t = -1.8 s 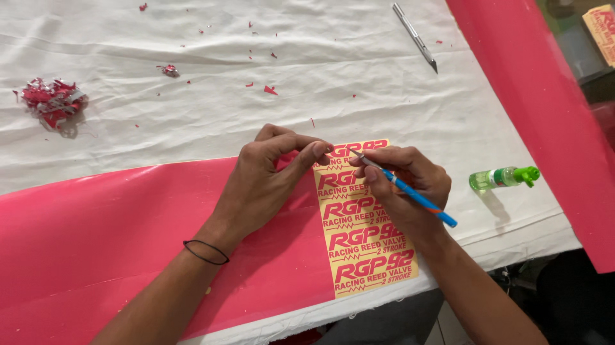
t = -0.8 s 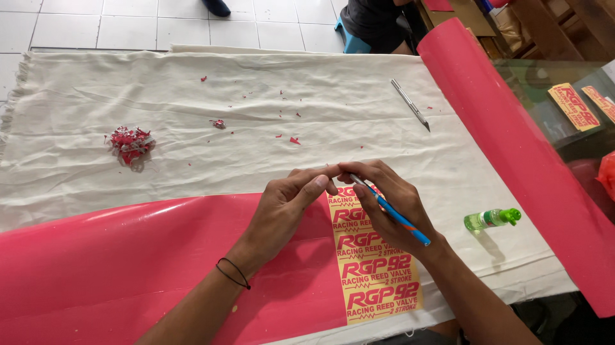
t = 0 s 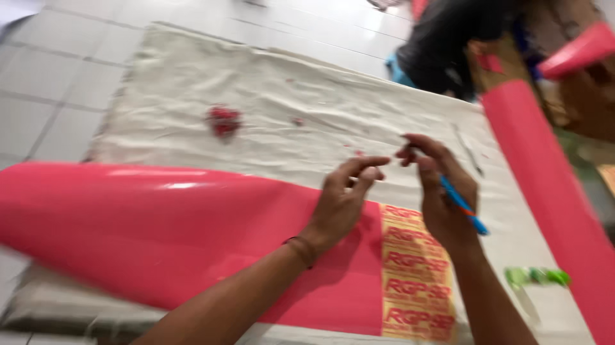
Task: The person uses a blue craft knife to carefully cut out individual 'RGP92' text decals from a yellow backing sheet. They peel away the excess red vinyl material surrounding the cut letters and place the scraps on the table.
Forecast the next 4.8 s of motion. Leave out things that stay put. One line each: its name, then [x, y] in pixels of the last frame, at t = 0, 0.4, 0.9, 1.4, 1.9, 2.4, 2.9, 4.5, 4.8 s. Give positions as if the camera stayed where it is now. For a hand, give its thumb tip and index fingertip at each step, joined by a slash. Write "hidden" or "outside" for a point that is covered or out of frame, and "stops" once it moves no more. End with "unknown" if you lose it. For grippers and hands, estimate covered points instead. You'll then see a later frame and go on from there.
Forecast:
blue craft knife: [459, 201] [247, 137] [254, 138] [485, 244] outside [574, 281] outside outside outside
small green bottle: [534, 277] [534, 277] [534, 277] [534, 277] [534, 277] [534, 277] [604, 284] [596, 339] outside
red vinyl sheet with RGP92 decals: [216, 240] [216, 240] [216, 240] [216, 240] [216, 240] [216, 240] [216, 240] [296, 249] [263, 249]
left hand: [374, 166]/[389, 154] [359, 180]/[342, 188] [355, 169]/[357, 180] [358, 166]/[364, 162] [382, 188]/[389, 171] outside/[377, 271] [425, 333]/[418, 265] [299, 265]/[271, 217] [396, 280]/[388, 228]
right hand: [425, 158]/[408, 135] [208, 121]/[208, 109] [222, 126]/[200, 119] [462, 192]/[438, 187] outside [555, 258]/[595, 236] [604, 281]/outside [609, 343]/outside outside

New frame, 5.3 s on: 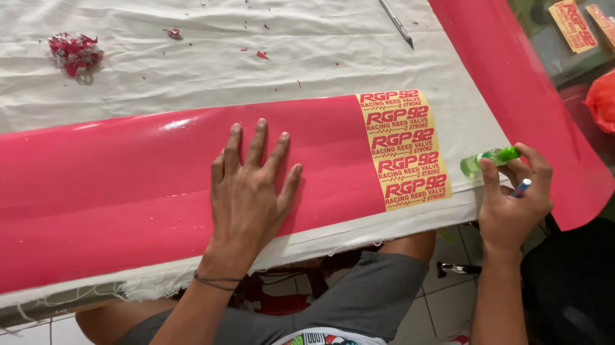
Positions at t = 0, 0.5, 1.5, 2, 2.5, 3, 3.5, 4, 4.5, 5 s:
blue craft knife: [520, 190] [467, 257] [337, 257] [360, 266] [372, 261] [376, 226] [520, 202] [561, 197] [525, 174] [409, 237]
small green bottle: [488, 160] [489, 158] [489, 158] [489, 158] [489, 158] [489, 158] [489, 158] [558, 161] [495, 144] [493, 145]
left hand: [297, 168]/[284, 132] [312, 178]/[286, 133] [311, 179]/[286, 133] [311, 179]/[286, 133] [313, 180]/[289, 135] [311, 180]/[289, 136] [312, 185]/[287, 139] [311, 182]/[287, 138] [312, 183]/[289, 138] [303, 176]/[288, 135]
right hand: [483, 155]/[516, 146] [455, 221]/[455, 193] [363, 233]/[327, 200] [380, 264]/[351, 208] [392, 238]/[364, 200] [392, 221]/[361, 183] [498, 170]/[540, 146] [577, 159]/[559, 154] [489, 143]/[522, 132] [414, 213]/[396, 181]

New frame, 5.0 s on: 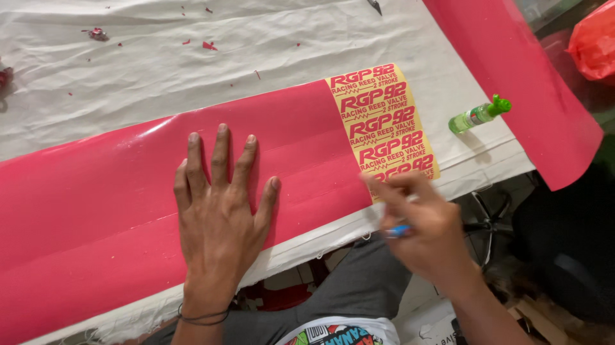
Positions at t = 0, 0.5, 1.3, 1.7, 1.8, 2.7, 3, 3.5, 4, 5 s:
blue craft knife: [398, 231] [354, 211] [350, 227] [366, 242] [371, 234] [385, 248] [378, 230] [452, 282] [446, 192] [422, 191]
left hand: [277, 180]/[253, 137] [272, 176]/[253, 135] [263, 175]/[252, 136] [262, 174]/[252, 137] [262, 175]/[252, 136] [264, 176]/[254, 138] [265, 177]/[255, 138] [264, 177]/[254, 139] [327, 196]/[315, 158] [351, 192]/[344, 179]
right hand: [401, 203]/[378, 172] [361, 206]/[335, 163] [359, 203]/[333, 172] [365, 212]/[338, 190] [364, 216]/[343, 191] [380, 234]/[358, 202] [378, 214]/[357, 186] [454, 260]/[433, 215] [408, 176]/[402, 182] [377, 188]/[378, 185]

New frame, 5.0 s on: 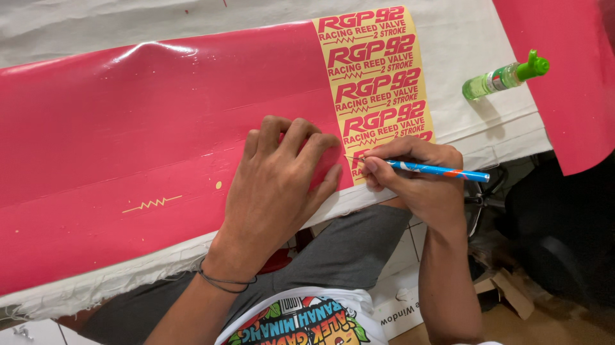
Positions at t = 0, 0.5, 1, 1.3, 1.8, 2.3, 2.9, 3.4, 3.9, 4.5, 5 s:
blue craft knife: [421, 168] [418, 173] [419, 174] [421, 175] [416, 174] [415, 180] [423, 184] [419, 184] [421, 184] [423, 186] [426, 187]
strip of excess red vinyl: hidden hidden [343, 176] [339, 180] [338, 182] [337, 182] [337, 182] [337, 181] [336, 181] [335, 183] [334, 188]
left hand: [336, 163]/[328, 147] [341, 159]/[333, 163] [330, 161]/[327, 169] [326, 168]/[325, 169] [322, 168]/[319, 172] [321, 171]/[319, 174] [322, 172]/[319, 175] [322, 174]/[319, 176] [322, 176]/[319, 177] [320, 177]/[320, 177] [333, 176]/[319, 173]
right hand: [368, 160]/[370, 156] [362, 170]/[367, 165] [364, 171]/[369, 169] [364, 171]/[370, 169] [364, 168]/[364, 164] [361, 177]/[361, 169] [368, 179]/[372, 176] [364, 178]/[367, 175] [366, 179]/[369, 178] [367, 180]/[370, 178] [370, 182]/[374, 181]

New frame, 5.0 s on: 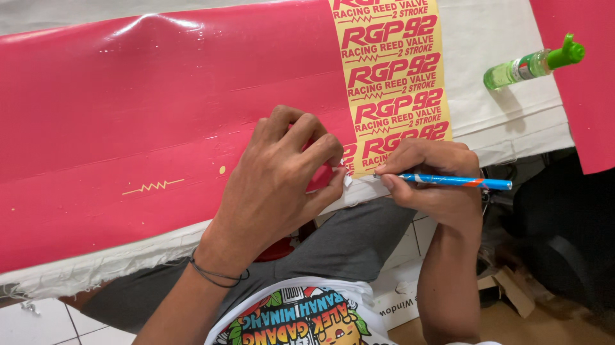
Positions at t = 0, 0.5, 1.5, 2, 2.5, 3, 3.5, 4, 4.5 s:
blue craft knife: [440, 180] [434, 182] [440, 174] [432, 171] [425, 179] [441, 181] [414, 206] [418, 177] [419, 171]
strip of excess red vinyl: [344, 178] [343, 179] [336, 177] [332, 175] [328, 175] [321, 176] [316, 178] stops
left hand: [343, 165]/[329, 162] [341, 165]/[331, 162] [336, 167]/[330, 167] [329, 170]/[324, 168] [322, 173]/[320, 169] [312, 171]/[307, 173] [311, 168]/[304, 172] [308, 176]/[305, 173] [308, 177]/[305, 176]
right hand: [381, 173]/[386, 173] [377, 177]/[379, 176] [376, 163]/[380, 158] [372, 164]/[374, 162] [370, 176]/[368, 174] [388, 172]/[382, 167] [365, 186]/[353, 176] [358, 166]/[362, 163] [358, 166]/[362, 168]

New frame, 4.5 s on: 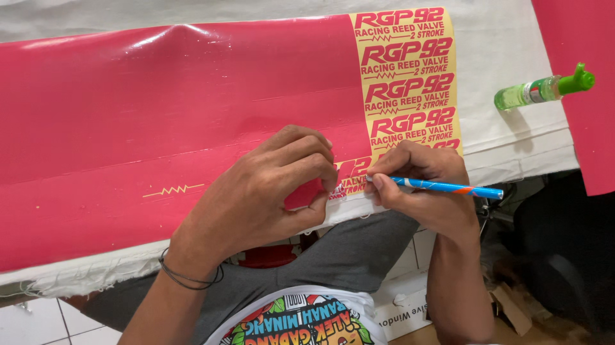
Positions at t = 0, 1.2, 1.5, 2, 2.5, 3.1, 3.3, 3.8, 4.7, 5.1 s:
blue craft knife: [432, 186] [429, 190] [427, 191] [426, 194] [425, 196] [416, 200] stops
strip of excess red vinyl: [336, 191] [336, 194] [332, 195] [328, 193] [325, 197] [324, 191] [325, 192] [325, 186] stops
left hand: [328, 188]/[326, 187] [333, 191]/[330, 191] [327, 191]/[334, 194] [347, 197]/[330, 193] [325, 219]/[330, 196] [342, 203]/[333, 188] [336, 202]/[333, 186] [324, 184]/[334, 178] [322, 187]/[331, 182] [325, 189]/[331, 185]
right hand: [372, 177]/[377, 180] [372, 181]/[376, 179] [371, 184]/[374, 182] [374, 189]/[369, 186] [375, 192]/[368, 187] [366, 197]/[363, 195] [367, 197]/[365, 196] [363, 195]/[361, 194] stops

